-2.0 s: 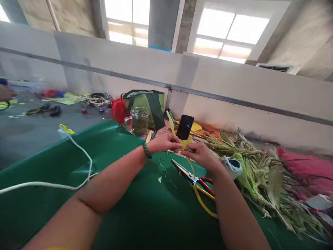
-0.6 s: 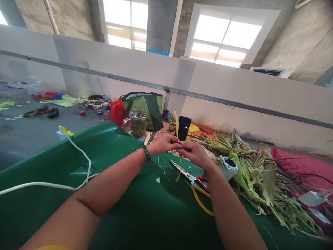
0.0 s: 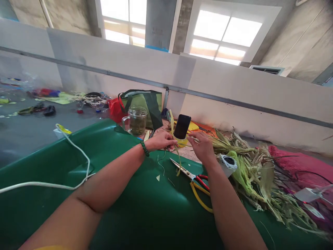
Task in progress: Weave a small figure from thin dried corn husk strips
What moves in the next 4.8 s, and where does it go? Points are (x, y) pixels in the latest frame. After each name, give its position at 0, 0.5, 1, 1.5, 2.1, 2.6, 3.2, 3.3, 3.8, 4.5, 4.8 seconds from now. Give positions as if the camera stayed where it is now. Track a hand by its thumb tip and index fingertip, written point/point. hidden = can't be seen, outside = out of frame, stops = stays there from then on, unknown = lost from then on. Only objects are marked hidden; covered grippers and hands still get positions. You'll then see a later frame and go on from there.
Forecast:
woven corn husk strip figure: (176, 142) (180, 144) (173, 132) (173, 133) (178, 139) (180, 141) (178, 144) (176, 145) (175, 133) (180, 135) (178, 133)
left hand: (180, 143)/(174, 149) (185, 159)/(180, 160) (176, 127)/(179, 130) (177, 130)/(178, 133) (183, 139)/(178, 143) (183, 143)/(180, 146) (179, 155)/(178, 158) (180, 154)/(178, 156) (179, 131)/(179, 139) (186, 136)/(188, 137) (181, 134)/(184, 133)
right hand: (188, 136)/(186, 137) (178, 142)/(178, 146) (175, 141)/(174, 150) (173, 146)/(179, 156) (180, 142)/(181, 148) (183, 136)/(184, 143) (175, 145)/(178, 150) (175, 145)/(176, 150) (190, 136)/(191, 138) (183, 138)/(186, 142) (185, 138)/(187, 143)

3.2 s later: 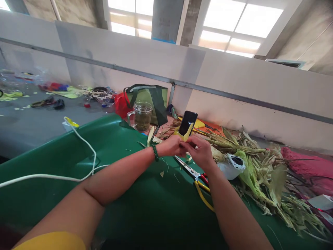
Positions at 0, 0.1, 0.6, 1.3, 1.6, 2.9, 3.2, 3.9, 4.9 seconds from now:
woven corn husk strip figure: (184, 141) (181, 142) (181, 129) (186, 132) (184, 129) (185, 137) (187, 137) (175, 123) (170, 116)
scissors with red and yellow handles: (198, 177) (198, 177) (198, 177) (198, 177) (198, 177) (198, 177) (198, 177) (198, 177) (237, 183)
left hand: (184, 152)/(183, 156) (185, 152)/(183, 153) (185, 128)/(185, 136) (193, 133)/(195, 134) (187, 131)/(190, 130) (187, 139)/(190, 139) (193, 139)/(191, 142) (179, 122)/(180, 122) (170, 115)/(173, 115)
right hand: (181, 142)/(184, 147) (180, 142)/(181, 147) (197, 134)/(198, 136) (189, 135)/(192, 139) (192, 135)/(193, 141) (186, 135)/(187, 138) (188, 134)/(189, 138) (214, 184)/(206, 175) (260, 183)/(214, 173)

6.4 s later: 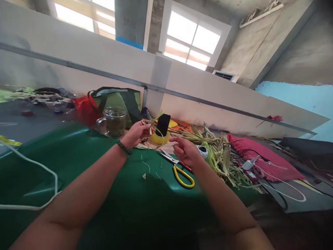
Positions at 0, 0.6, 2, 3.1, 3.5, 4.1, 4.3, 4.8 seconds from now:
woven corn husk strip figure: (152, 126) (155, 127) (165, 137) (162, 141) stops
left hand: (152, 126)/(151, 124) (157, 129)/(155, 127) (170, 140)/(165, 141) (169, 144)/(160, 145) (165, 140)/(162, 142) (161, 141)/(162, 142) (161, 141)/(161, 143) (159, 143)/(160, 141)
right hand: (176, 133)/(171, 143) (166, 133)/(164, 135) (166, 140)/(164, 145) (166, 142)/(163, 143) (167, 142)/(164, 144) (166, 145)/(161, 146) (166, 147)/(161, 149) (164, 148)/(160, 144)

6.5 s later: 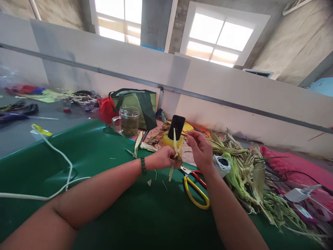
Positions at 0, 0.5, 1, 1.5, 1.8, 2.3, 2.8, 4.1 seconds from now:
woven corn husk strip figure: (177, 156) (180, 161) (171, 138) (166, 134) (168, 138) (176, 144) (173, 148) (173, 140)
left hand: (181, 164)/(176, 167) (185, 171)/(181, 171) (181, 142)/(177, 145) (174, 132)/(170, 135) (176, 137)/(174, 141) (181, 148)/(178, 153) (179, 154)/(175, 161) (179, 147)/(179, 142)
right hand: (186, 138)/(184, 138) (187, 136)/(188, 141) (198, 130)/(194, 138) (176, 151)/(178, 159) (177, 147)/(177, 149) (188, 135)/(188, 141) (176, 146)/(177, 148) (173, 150)/(173, 155)

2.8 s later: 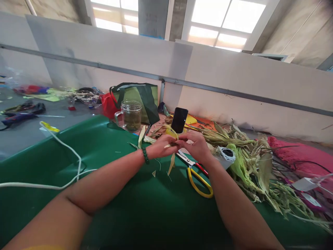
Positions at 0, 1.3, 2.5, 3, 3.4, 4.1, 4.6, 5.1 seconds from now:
woven corn husk strip figure: (175, 140) (175, 133) (174, 131) (175, 136) (176, 139) (175, 137) (179, 136) (180, 135)
left hand: (181, 146)/(177, 153) (180, 138)/(181, 134) (178, 136)/(174, 134) (181, 138)/(178, 141) (182, 141)/(177, 146) (177, 141)/(175, 143) (178, 138)/(175, 131) (185, 139)/(184, 139)
right hand: (178, 138)/(179, 140) (175, 142)/(176, 147) (178, 140)/(178, 144) (182, 139)/(179, 139) (184, 132)/(186, 142) (182, 132)/(184, 146) (182, 134)/(183, 138) (183, 132)/(185, 136)

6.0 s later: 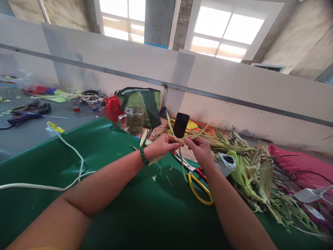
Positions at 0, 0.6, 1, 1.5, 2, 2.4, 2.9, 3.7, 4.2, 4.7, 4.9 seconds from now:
woven corn husk strip figure: (181, 142) (179, 138) (172, 135) (174, 138) (175, 134) (174, 137) (179, 138) (178, 140) (180, 140) (178, 135) (179, 136)
left hand: (186, 146)/(183, 148) (181, 135)/(180, 139) (178, 135)/(175, 139) (171, 138)/(175, 136) (176, 134)/(180, 129) (176, 137)/(179, 131) (184, 145)/(186, 135) (183, 143)/(185, 139) (186, 143)/(186, 141) (182, 138)/(181, 136) (182, 138)/(181, 137)
right hand: (184, 138)/(185, 144) (175, 145)/(174, 149) (182, 144)/(185, 150) (179, 143)/(172, 152) (180, 142)/(179, 143) (177, 144)/(179, 148) (179, 143)/(181, 148) (172, 149)/(168, 152) (179, 141)/(180, 143) (179, 142)/(180, 145) (175, 146)/(176, 152)

